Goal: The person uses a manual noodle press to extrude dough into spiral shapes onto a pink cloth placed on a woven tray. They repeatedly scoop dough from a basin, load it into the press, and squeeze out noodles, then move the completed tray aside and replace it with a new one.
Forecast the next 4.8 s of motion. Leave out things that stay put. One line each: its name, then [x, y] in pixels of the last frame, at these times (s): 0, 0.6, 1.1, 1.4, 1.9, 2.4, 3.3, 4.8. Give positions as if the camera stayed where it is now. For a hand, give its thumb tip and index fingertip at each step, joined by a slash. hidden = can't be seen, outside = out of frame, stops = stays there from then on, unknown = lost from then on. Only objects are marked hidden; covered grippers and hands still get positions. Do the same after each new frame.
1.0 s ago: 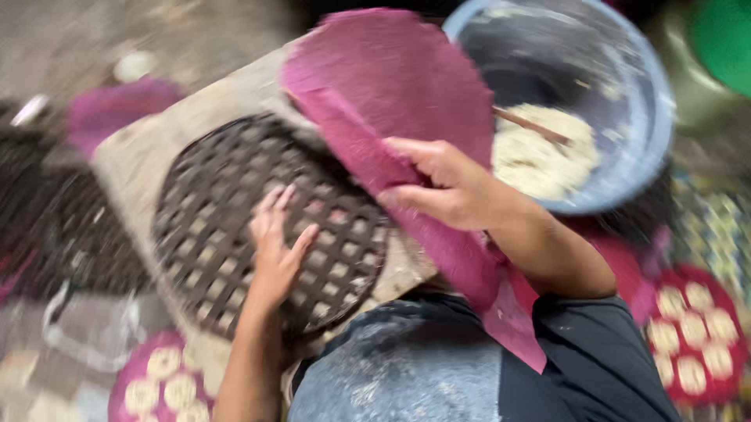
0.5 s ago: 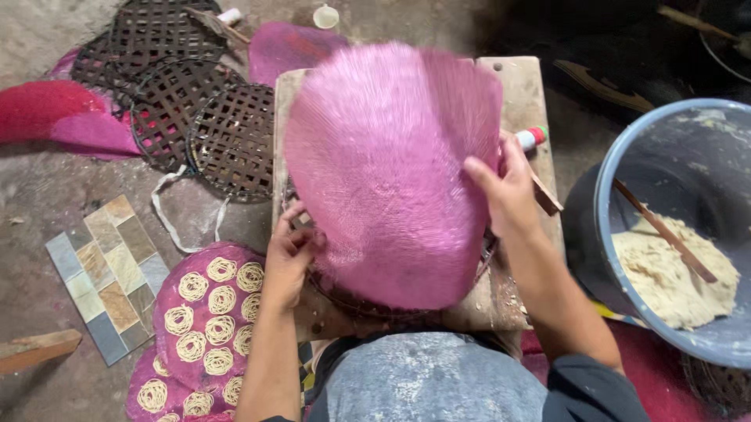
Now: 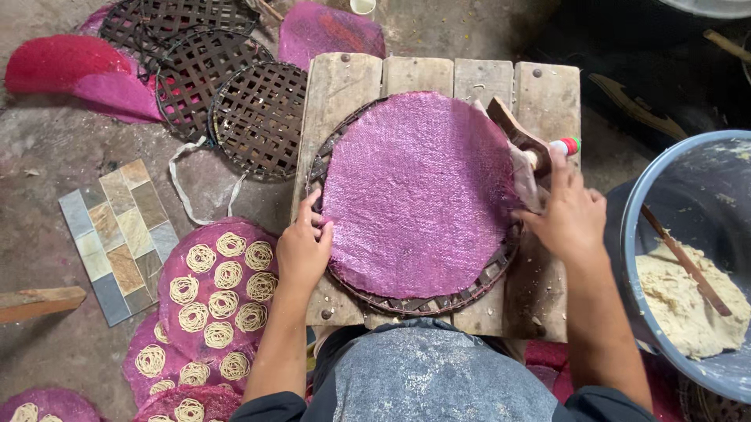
round pink cloth: [417, 196] [436, 192] [470, 177] stops
round dark woven tray: [413, 205] [432, 201] [469, 187] stops
wooden noodle press: [528, 158] [686, 153] [456, 211] [436, 200] [435, 184] [438, 177] [436, 178] [440, 111]
left hand: [329, 226]/[315, 191] [344, 221]/[323, 191] [330, 131]/[392, 113] [322, 126]/[351, 136] [321, 122]/[352, 135] [323, 119]/[356, 129] [325, 104]/[369, 108] [379, 86]/[411, 111]
right hand: [514, 214]/[560, 147] [636, 216]/[633, 200] [508, 230]/[482, 252] [484, 212]/[487, 251] [466, 204]/[478, 219] [470, 195]/[478, 207] [486, 175]/[475, 212] [468, 119]/[468, 123]

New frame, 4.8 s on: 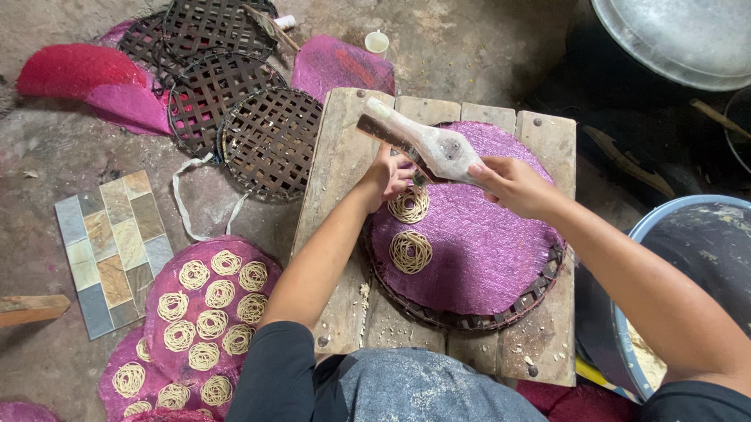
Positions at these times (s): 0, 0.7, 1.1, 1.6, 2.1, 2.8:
wooden noodle press: [444, 155] [461, 138] [461, 133] [465, 123] [473, 125] [569, 197]
left hand: [387, 126]/[414, 150] [369, 63]/[396, 84] [370, 72]/[394, 89] [378, 63]/[398, 79] [428, 100]/[451, 122] [372, 213]/[361, 182]
right hand: [471, 167]/[470, 168] [492, 148]/[491, 167] [486, 141]/[488, 153] [491, 128]/[495, 135] [499, 130]/[497, 142] [591, 260]/[568, 249]

